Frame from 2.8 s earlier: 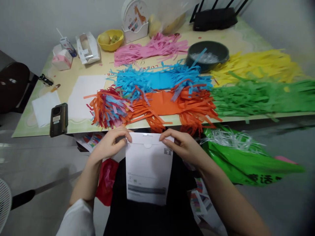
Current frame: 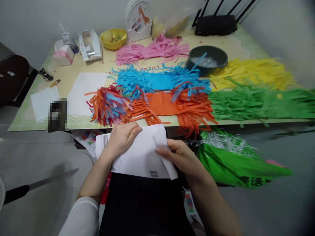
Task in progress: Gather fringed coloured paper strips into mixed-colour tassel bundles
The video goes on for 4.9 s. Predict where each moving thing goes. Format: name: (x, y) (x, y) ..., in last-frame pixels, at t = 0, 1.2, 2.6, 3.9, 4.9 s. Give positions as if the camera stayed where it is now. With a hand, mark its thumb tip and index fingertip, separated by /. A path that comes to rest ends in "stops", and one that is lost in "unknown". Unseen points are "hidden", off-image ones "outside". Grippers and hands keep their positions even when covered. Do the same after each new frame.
white printed packaging envelope: (142, 152) (123, 154) (63, 151) (78, 148) (80, 149)
glossy white sticker sheet: (86, 94) (86, 94) (87, 106) (87, 117) (89, 117)
left hand: (140, 127)/(136, 135) (121, 135)/(122, 140) (57, 135)/(66, 138) (81, 136)/(87, 127) (81, 135)/(89, 130)
right hand: (154, 149)/(151, 150) (133, 144)/(139, 149) (89, 134)/(86, 125) (89, 107)/(84, 105) (88, 107)/(83, 108)

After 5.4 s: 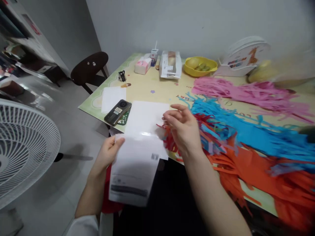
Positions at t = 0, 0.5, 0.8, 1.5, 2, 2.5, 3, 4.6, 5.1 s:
white printed packaging envelope: (135, 170) (159, 185) (160, 185) (152, 135) (153, 130) (157, 132) (159, 132) (199, 196) (226, 219)
mixed-colour tassel bundle: (204, 134) (204, 134) (204, 134) (195, 134) (196, 135) (210, 188) (189, 182) hidden hidden
left hand: (127, 139)/(129, 145) (138, 150)/(141, 150) (129, 154)/(131, 151) (156, 153)/(154, 142) (158, 155)/(160, 147) (162, 153)/(164, 145) (163, 154)/(166, 146) (169, 162)/(168, 147) (174, 176)/(172, 148)
right hand: (163, 118)/(169, 110) (161, 153)/(167, 140) (170, 165)/(177, 143) (179, 125)/(179, 114) (198, 131)/(190, 117) (219, 192)/(201, 172) (185, 165)/(169, 151) unknown

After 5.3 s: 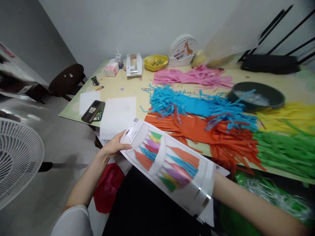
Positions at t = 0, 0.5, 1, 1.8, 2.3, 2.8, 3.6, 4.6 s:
white printed packaging envelope: (167, 164) (167, 120) (167, 149) (169, 170) (170, 178) (171, 180) (172, 184) (173, 186)
left hand: (134, 148)/(136, 132) (148, 146)/(143, 136) (163, 152)/(158, 142) (156, 149)/(149, 136) (156, 148)/(155, 147) (157, 149)/(155, 149) (160, 156)/(161, 156) (160, 156)/(167, 157)

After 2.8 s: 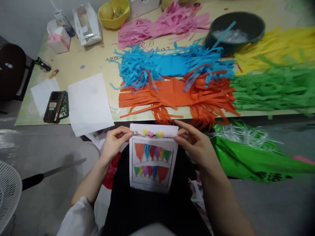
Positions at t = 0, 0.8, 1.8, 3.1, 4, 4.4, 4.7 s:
white printed packaging envelope: (153, 161) (153, 165) (154, 168) (152, 168) (140, 163) (96, 167) (90, 155)
left hand: (134, 134)/(132, 134) (137, 141)/(139, 139) (136, 141)/(145, 139) (133, 143)/(144, 139) (135, 143)/(138, 138) (95, 151)/(99, 147) (91, 134)/(94, 132)
right hand: (173, 137)/(173, 123) (172, 143)/(166, 143) (172, 145)/(164, 144) (170, 144)/(162, 144) (153, 142)/(145, 138) (111, 126)/(109, 124) (101, 117)/(98, 114)

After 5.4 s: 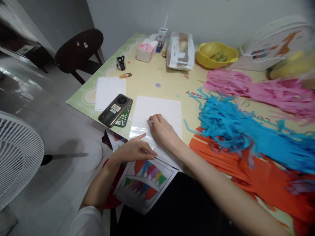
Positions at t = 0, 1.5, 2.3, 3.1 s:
white printed packaging envelope: (145, 182) outside outside hidden
left hand: (155, 159)/(157, 157) outside/(244, 231) outside unknown
right hand: (155, 125)/(148, 122) outside outside unknown

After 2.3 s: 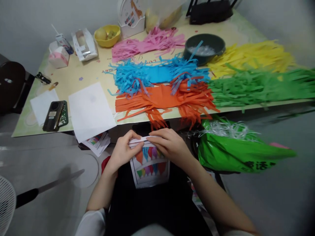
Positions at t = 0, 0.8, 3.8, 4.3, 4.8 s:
white printed packaging envelope: (150, 163) (263, 159) hidden hidden hidden
red tote bag of paper strips: (105, 165) hidden (98, 189) (105, 188) (105, 185)
left hand: (144, 143)/(140, 140) (234, 148)/(257, 129) (93, 192)/(92, 188) (98, 202)/(97, 200) (94, 195)/(94, 196)
right hand: (153, 142)/(146, 140) (280, 175)/(273, 165) unknown

